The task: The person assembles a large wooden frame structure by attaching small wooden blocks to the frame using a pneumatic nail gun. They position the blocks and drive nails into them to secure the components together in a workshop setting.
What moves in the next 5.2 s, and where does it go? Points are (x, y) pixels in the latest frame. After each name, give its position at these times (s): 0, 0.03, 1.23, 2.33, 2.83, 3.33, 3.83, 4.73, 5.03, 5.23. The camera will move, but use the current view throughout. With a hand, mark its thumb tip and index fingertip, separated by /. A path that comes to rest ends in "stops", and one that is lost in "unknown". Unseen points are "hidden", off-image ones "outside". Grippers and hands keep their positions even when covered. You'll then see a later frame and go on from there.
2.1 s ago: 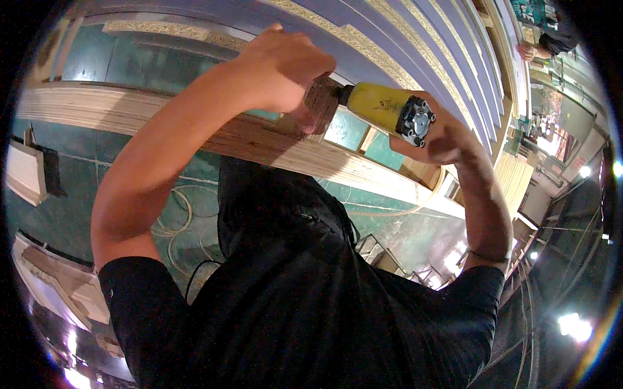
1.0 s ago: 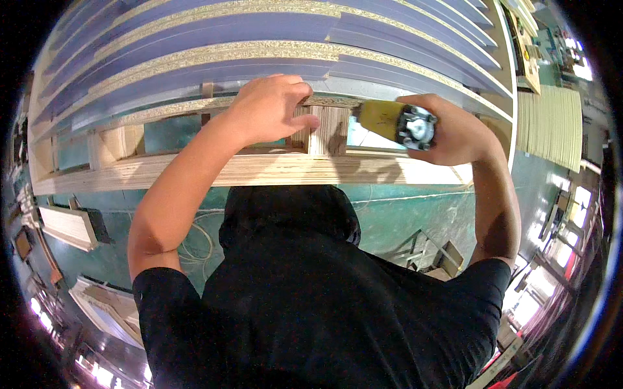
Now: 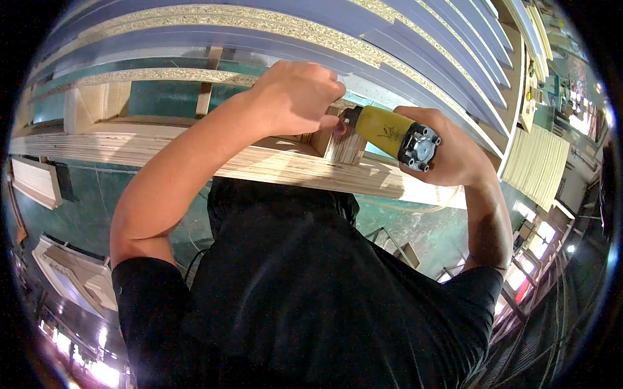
yellow pneumatic nail gun: (391, 133) (391, 134) (391, 126) (404, 139) (410, 138) (373, 232) (119, 186) (93, 169) (90, 167) (82, 185)
left hand: (328, 121)/(326, 98) (327, 121)/(326, 98) (328, 120)/(327, 99) (340, 128)/(327, 97) (340, 130)/(325, 97) (316, 143)/(329, 94) (60, 184)/(57, 179) unknown
right hand: (401, 174)/(385, 119) (401, 174)/(385, 120) (409, 170)/(387, 120) (412, 170)/(399, 133) (420, 169)/(410, 126) (381, 259)/(368, 217) (125, 214)/(119, 192) (116, 154)/(123, 145) (85, 175)/(90, 175) (77, 191)/(81, 196)

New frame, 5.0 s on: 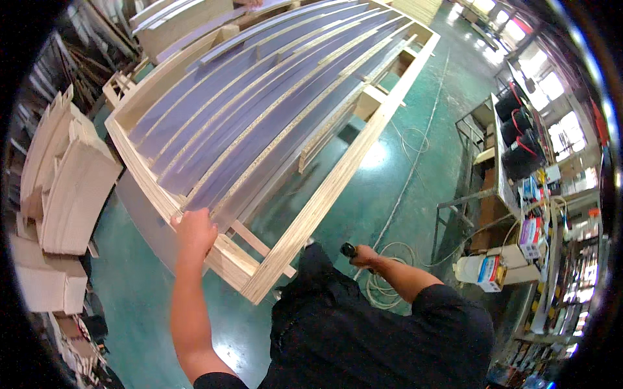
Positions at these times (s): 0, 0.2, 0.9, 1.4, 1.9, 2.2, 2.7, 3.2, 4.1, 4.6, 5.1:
yellow pneumatic nail gun: (349, 251) (353, 281) (359, 276) (267, 279) (218, 242) (219, 245) (221, 242) (222, 242) (203, 213) (200, 212) (204, 225)
left hand: (213, 227)/(207, 221) (214, 223)/(210, 218) (218, 232)/(207, 211) (194, 251)/(215, 219) (198, 249)/(218, 221) (199, 246)/(219, 224) (199, 246)/(217, 224) (197, 247)/(217, 224) (185, 229)/(196, 198) (182, 231)/(198, 196) (181, 232)/(198, 205)
right hand: (352, 262)/(354, 258) (354, 293)/(360, 293) (356, 286)/(357, 282) (257, 311)/(262, 278) (214, 263)/(219, 242) (214, 266)/(219, 241) (214, 267)/(219, 248) (215, 266)/(219, 247) (198, 237)/(203, 223) (194, 236)/(199, 221) (195, 250)/(205, 228)

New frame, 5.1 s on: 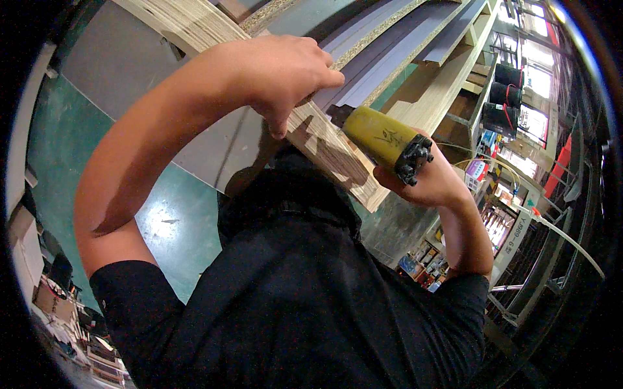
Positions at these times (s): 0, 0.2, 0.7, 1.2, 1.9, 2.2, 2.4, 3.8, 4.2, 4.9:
yellow pneumatic nail gun: (384, 139) (379, 134) (364, 116) (364, 120) (385, 159) (355, 90) (327, 54) (311, 13) outside outside
left hand: (272, 125)/(323, 85) (271, 125)/(327, 85) (267, 127)/(332, 85) (270, 124)/(334, 85) (206, 69)/(259, 3) (210, 64)/(275, 11) (213, 67)/(278, 16) (176, 33)/outside (173, 36)/outside (175, 35)/outside
right hand: (374, 178)/(369, 137) (369, 174)/(365, 131) (357, 157)/(351, 126) (360, 157)/(353, 129) (373, 198)/(361, 168) (347, 144)/(333, 97) (326, 108)/(310, 65) (305, 65)/(296, 39) (234, 13)/(233, 0) (231, 4)/outside

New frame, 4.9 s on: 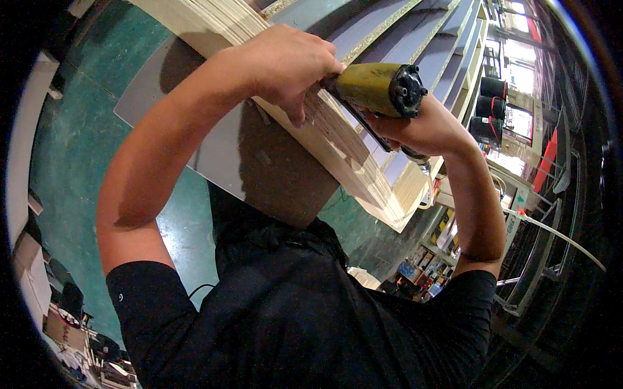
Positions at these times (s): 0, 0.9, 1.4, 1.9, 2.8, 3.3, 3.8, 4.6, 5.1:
yellow pneumatic nail gun: (376, 89) (401, 217) (389, 225) (389, 118) (373, 119) (370, 120) (371, 115) (353, 51) (330, 44)
left hand: (293, 112)/(324, 79) (277, 103)/(332, 58) (280, 105)/(324, 71) (284, 105)/(331, 73) (283, 107)/(326, 75) (283, 108)/(326, 75) (283, 108)/(326, 77) (224, 55)/(300, 9) (221, 67)/(292, 15)
right hand: (373, 124)/(359, 102) (394, 249)/(384, 224) (383, 254)/(377, 222) (393, 151)/(381, 111) (376, 152)/(361, 114) (369, 160)/(362, 115) (366, 153)/(361, 109) (349, 92)/(337, 64) (335, 89)/(328, 64)

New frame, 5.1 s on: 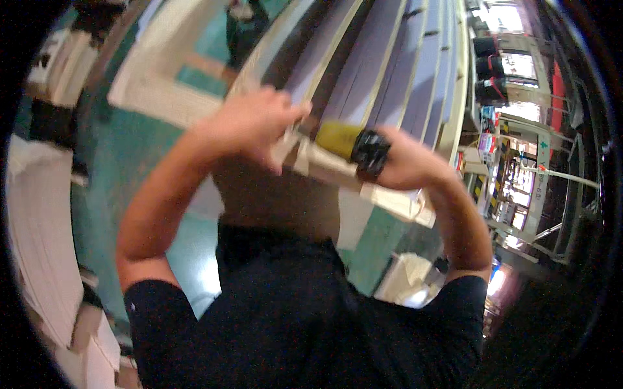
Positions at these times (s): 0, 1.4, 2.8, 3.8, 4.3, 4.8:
yellow pneumatic nail gun: (349, 143) (336, 128) (337, 130) (349, 170) (324, 120) (274, 92)
left hand: (270, 165)/(308, 106) (271, 158)/(312, 103) (271, 160)/(310, 103) (271, 153)/(306, 97) (209, 130)/(253, 67) (216, 136)/(257, 77)
right hand: (361, 181)/(351, 158) (348, 160)/(335, 140) (346, 163)/(330, 140) (361, 200)/(351, 181) (332, 162)/(313, 131) (267, 133)/(265, 109)

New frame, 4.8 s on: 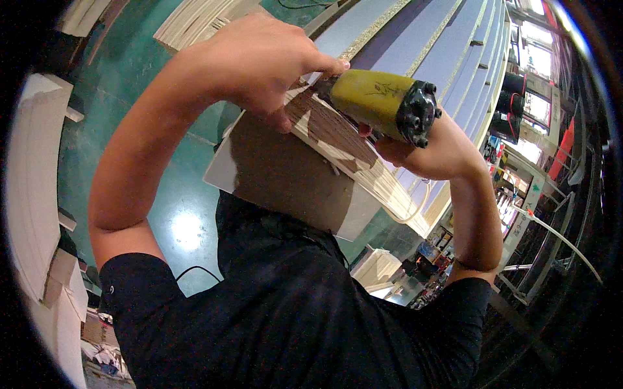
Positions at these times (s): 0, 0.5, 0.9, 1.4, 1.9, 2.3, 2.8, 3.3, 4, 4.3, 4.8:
yellow pneumatic nail gun: (380, 102) (380, 108) (378, 112) (379, 108) (380, 108) (376, 176) (343, 250) (343, 251) (373, 230) (381, 224) (463, 202)
left hand: (275, 114)/(342, 65) (275, 114)/(345, 65) (274, 113)/(346, 65) (272, 114)/(344, 64) (274, 115)/(344, 65) (278, 113)/(333, 59) (345, 154)/(358, 129) (310, 130)/(319, 94) (408, 251)/(408, 248) (421, 232)/(419, 227) (451, 205)/(449, 201)
right hand: (364, 145)/(359, 113) (372, 154)/(363, 121) (373, 157)/(356, 118) (367, 152)/(354, 113) (367, 149)/(356, 111) (375, 205)/(366, 177) (349, 263)/(346, 247) (342, 261)/(343, 252) (333, 240)/(330, 239) (377, 227)/(375, 226) (465, 211)/(464, 205)

